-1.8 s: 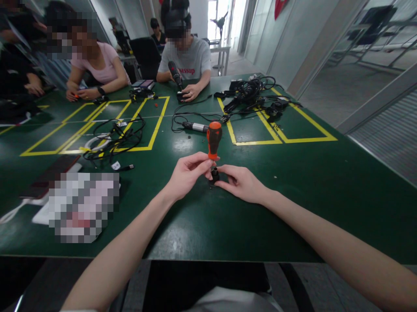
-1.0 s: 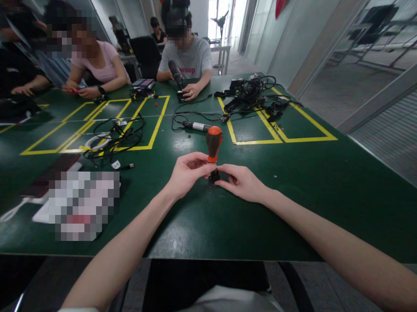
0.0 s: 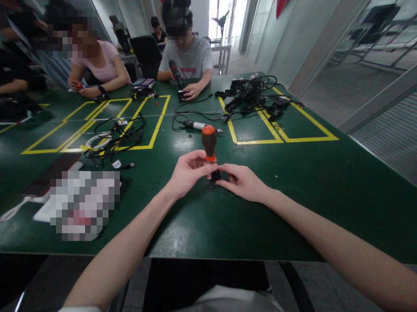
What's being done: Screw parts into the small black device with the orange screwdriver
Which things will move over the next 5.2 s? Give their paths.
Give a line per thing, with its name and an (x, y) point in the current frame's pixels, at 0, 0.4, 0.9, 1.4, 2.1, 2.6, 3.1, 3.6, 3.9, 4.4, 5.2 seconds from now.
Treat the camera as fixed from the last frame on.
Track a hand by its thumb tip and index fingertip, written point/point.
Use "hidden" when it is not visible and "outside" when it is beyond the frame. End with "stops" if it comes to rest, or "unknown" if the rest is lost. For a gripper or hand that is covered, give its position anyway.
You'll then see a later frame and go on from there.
orange and black screwdriver: (210, 148) (216, 150) (213, 146) (212, 144) (199, 149) (215, 145) (210, 143) (209, 147) (214, 149) (215, 144) (208, 147)
left hand: (221, 168)/(214, 164) (219, 170)/(213, 160) (216, 164)/(220, 162) (218, 161)/(216, 160) (219, 162)/(207, 161) (220, 165)/(214, 162) (216, 159)/(219, 162) (220, 165)/(210, 162) (221, 166)/(214, 165) (219, 161)/(217, 160) (220, 165)/(210, 163)

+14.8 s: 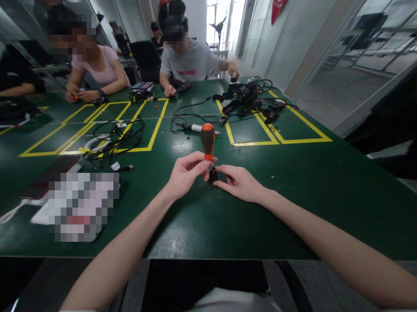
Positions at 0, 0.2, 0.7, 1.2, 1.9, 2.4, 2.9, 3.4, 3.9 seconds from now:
left hand: (213, 162)/(215, 163) (215, 162)/(212, 163) (213, 162)/(213, 159) (216, 166)/(207, 163) (216, 166)/(208, 163) (214, 162)/(214, 163) (214, 164)/(212, 162) (217, 168)/(208, 164) (215, 164)/(214, 162)

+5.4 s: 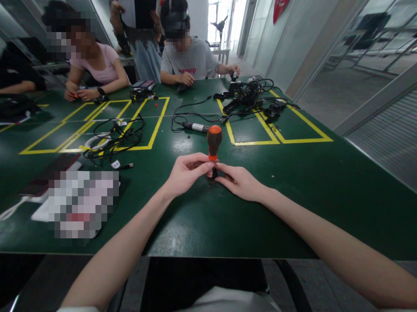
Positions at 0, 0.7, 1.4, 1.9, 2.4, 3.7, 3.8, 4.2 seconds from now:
orange and black screwdriver: (213, 148) (219, 149) (222, 144) (240, 151) (237, 147) (236, 145) (241, 148) (236, 155)
left hand: (217, 166)/(216, 164) (220, 167)/(214, 168) (212, 184)/(214, 175) (217, 189)/(209, 178) (214, 188)/(216, 178) stops
right hand: (216, 178)/(206, 165) (220, 168)/(218, 163) (210, 164)/(215, 156) (219, 167)/(227, 163) (222, 163)/(222, 163) (225, 162)/(221, 159) (225, 164)/(225, 161) (218, 171)/(226, 165)

